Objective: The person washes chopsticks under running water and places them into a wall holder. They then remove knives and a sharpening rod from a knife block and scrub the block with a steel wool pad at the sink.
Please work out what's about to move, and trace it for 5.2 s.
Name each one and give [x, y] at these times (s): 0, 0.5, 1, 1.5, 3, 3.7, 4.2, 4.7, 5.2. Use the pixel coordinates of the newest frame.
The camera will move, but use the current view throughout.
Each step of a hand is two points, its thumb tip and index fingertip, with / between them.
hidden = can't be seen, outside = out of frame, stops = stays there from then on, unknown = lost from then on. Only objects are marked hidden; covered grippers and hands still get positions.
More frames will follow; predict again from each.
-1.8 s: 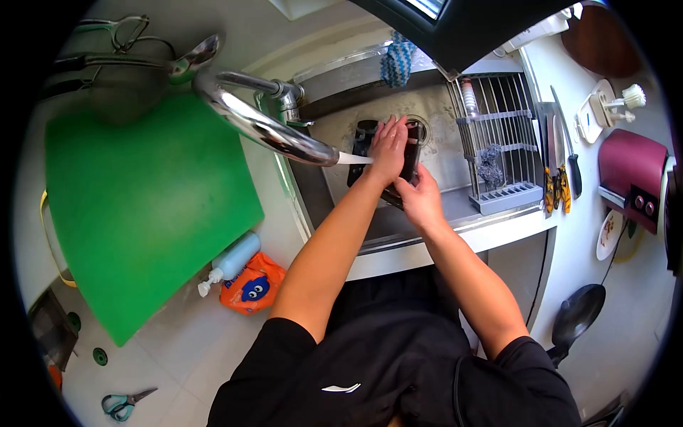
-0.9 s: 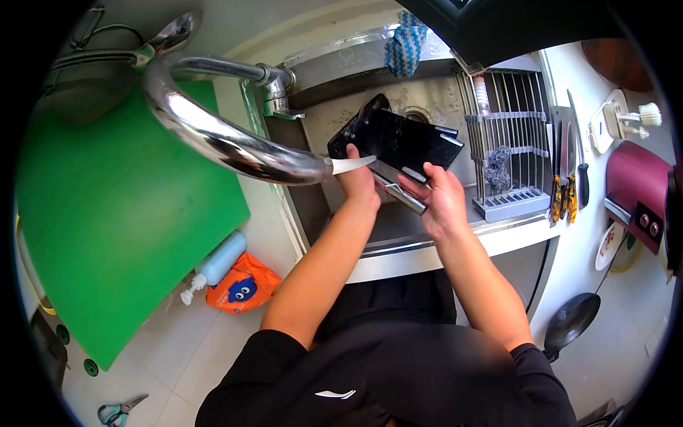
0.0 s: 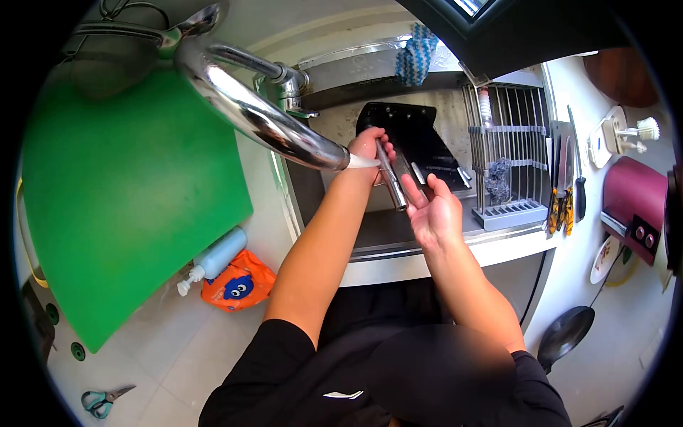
black knife block: [411, 147] [407, 157] [398, 139] [397, 142] [425, 151] [421, 149] [419, 149] [392, 124] [389, 140]
left hand: [382, 127]/[385, 136] [392, 122]/[385, 134] [391, 164]/[391, 167] [353, 156]/[364, 152] [392, 141]/[401, 140] [368, 133]/[368, 150] [393, 112]/[361, 115] [354, 170]/[360, 162] [352, 192]/[368, 188]
right hand: [432, 176]/[427, 181] [434, 203]/[424, 200] [420, 167]/[432, 149] [340, 138]/[368, 117] [448, 167]/[468, 163] [426, 168]/[446, 156] [392, 187]/[408, 166] [370, 167]/[398, 140] [356, 157]/[397, 129]

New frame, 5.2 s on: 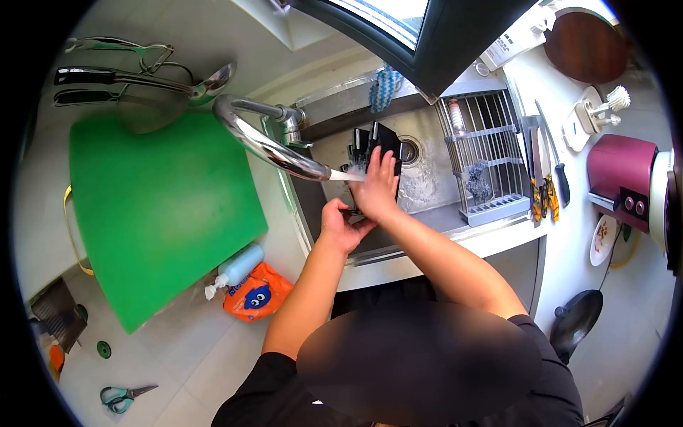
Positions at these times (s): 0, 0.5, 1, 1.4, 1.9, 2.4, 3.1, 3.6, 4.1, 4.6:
black knife block: [374, 158] [356, 165] [372, 175] [383, 170] [394, 163] [406, 156] [408, 163] [396, 165] [379, 171] [377, 168]
left hand: [347, 203]/[361, 200] [340, 201]/[355, 194] [362, 204]/[343, 196] [369, 199]/[348, 182] [371, 187]/[357, 171] [386, 187]/[374, 157] [388, 145]/[384, 145] [388, 178]/[375, 155] [344, 166]/[353, 177] [364, 176]/[357, 177]
right hand: [348, 175]/[381, 149] [355, 178]/[374, 154] [390, 155]/[373, 161] [399, 156]/[394, 157] [397, 166]/[407, 158] [404, 160]/[418, 154] [393, 169]/[416, 165] [391, 172]/[400, 165] [399, 165]/[387, 163] [441, 186]/[447, 171]

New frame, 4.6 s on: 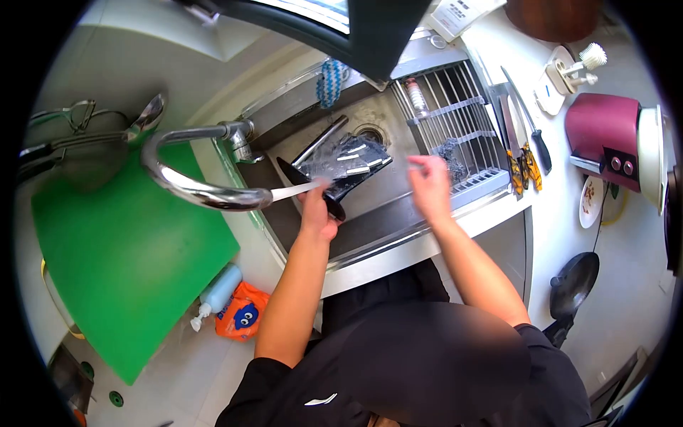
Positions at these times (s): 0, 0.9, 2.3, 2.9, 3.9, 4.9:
black knife block: [336, 168] [328, 181] [329, 170] [332, 168] [333, 174] [320, 168]
steel wool pad: [454, 161] [265, 157] [330, 186] [331, 187] [365, 152] [367, 159]
left hand: [323, 179]/[318, 180] [324, 189]/[299, 180] [340, 202]/[302, 191] [338, 200]/[303, 191] [341, 212]/[301, 184] [314, 208]/[286, 179]
right hand: [409, 175]/[413, 157] [266, 160]/[246, 155] [333, 186]/[331, 177] [337, 190]/[334, 182] [362, 155]/[361, 149] [365, 153]/[357, 149]

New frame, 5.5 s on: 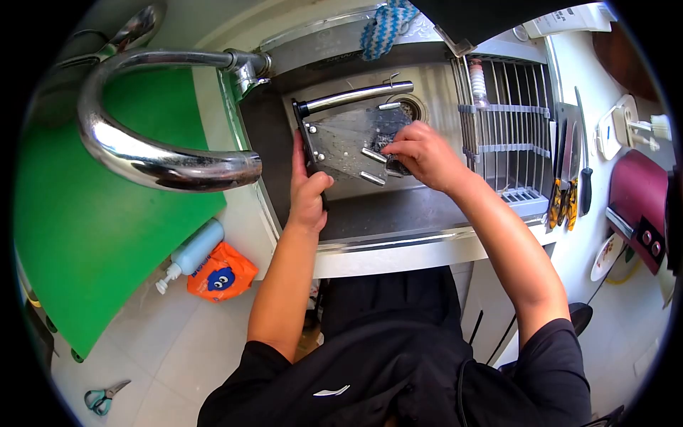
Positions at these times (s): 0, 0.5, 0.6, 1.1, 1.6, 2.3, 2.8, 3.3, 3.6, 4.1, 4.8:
black knife block: [350, 137] [344, 131] [345, 130] [343, 132] [340, 137] [340, 139] [335, 140] [335, 142] [335, 144] [339, 152] [351, 166]
steel wool pad: [391, 153] [399, 148] [374, 139] [375, 147] [372, 149] [375, 148] [371, 157] [409, 151] [378, 154] [395, 147] [370, 145]
left hand: [328, 179]/[307, 133] [334, 172]/[306, 135] [345, 172]/[305, 136] [358, 175]/[303, 150] [356, 176]/[301, 159] [356, 177]/[305, 160] [347, 178]/[303, 158] [321, 181]/[296, 157] [326, 186]/[295, 154] [325, 195]/[298, 155] [340, 201]/[317, 156]
right hand: [395, 154]/[382, 148] [398, 146]/[395, 137] [380, 146]/[377, 134] [382, 152]/[379, 142] [386, 147]/[381, 140] [384, 144]/[376, 135] [375, 166]/[361, 156] [409, 138]/[408, 128] [381, 152]/[373, 141] [396, 138]/[389, 129] [382, 154]/[372, 150]

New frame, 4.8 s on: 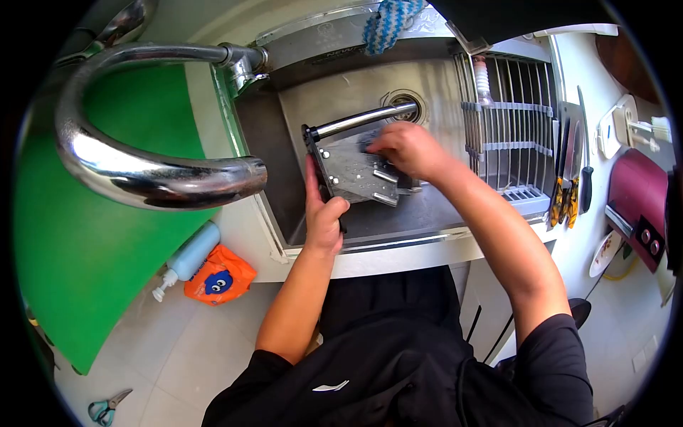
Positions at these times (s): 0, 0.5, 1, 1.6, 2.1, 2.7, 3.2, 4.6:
black knife block: [352, 165] [355, 163] [348, 152] [350, 141] [356, 143] [360, 150] [362, 146] [349, 172]
steel wool pad: [371, 143] [363, 143] [411, 146] [371, 176] [394, 178] [403, 165] [392, 157] [356, 150]
left hand: [342, 202]/[317, 155] [345, 196]/[315, 150] [328, 175]/[323, 161] [349, 166]/[318, 152] [359, 170]/[316, 164] [332, 164]/[356, 160] [321, 164]/[355, 156] [359, 220]/[312, 164]
right hand: [384, 152]/[374, 148] [371, 143]/[362, 139] [419, 136]/[413, 126] [382, 171]/[373, 162] [403, 176]/[391, 160] [408, 167]/[394, 153] [399, 158]/[392, 147] [361, 139]/[367, 132]

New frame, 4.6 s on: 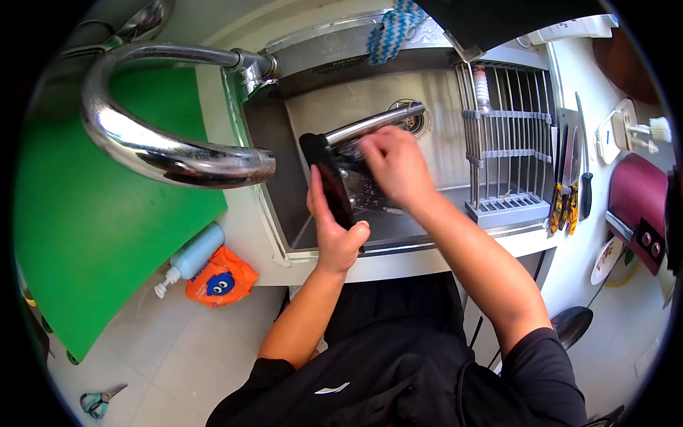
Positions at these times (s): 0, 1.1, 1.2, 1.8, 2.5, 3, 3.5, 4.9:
black knife block: [352, 176] [355, 165] [358, 160] [366, 145] [378, 148] [380, 155] [392, 164] [356, 204]
steel wool pad: [359, 156] [422, 144] [427, 153] [436, 157] [374, 154] hidden hidden [354, 119]
left hand: [360, 223]/[316, 168] [362, 217]/[343, 153] [361, 212]/[347, 148] [333, 181]/[293, 154] [344, 171]/[356, 162] [344, 187]/[352, 179] [362, 198]/[367, 185] [319, 207]/[313, 220]
right hand: [364, 144]/[370, 139] [433, 138]/[428, 140] [444, 136]/[429, 135] [420, 135]/[411, 125] [368, 160]/[373, 132] [350, 175]/[345, 147] [373, 171]/[370, 141] [363, 125]/[356, 100]

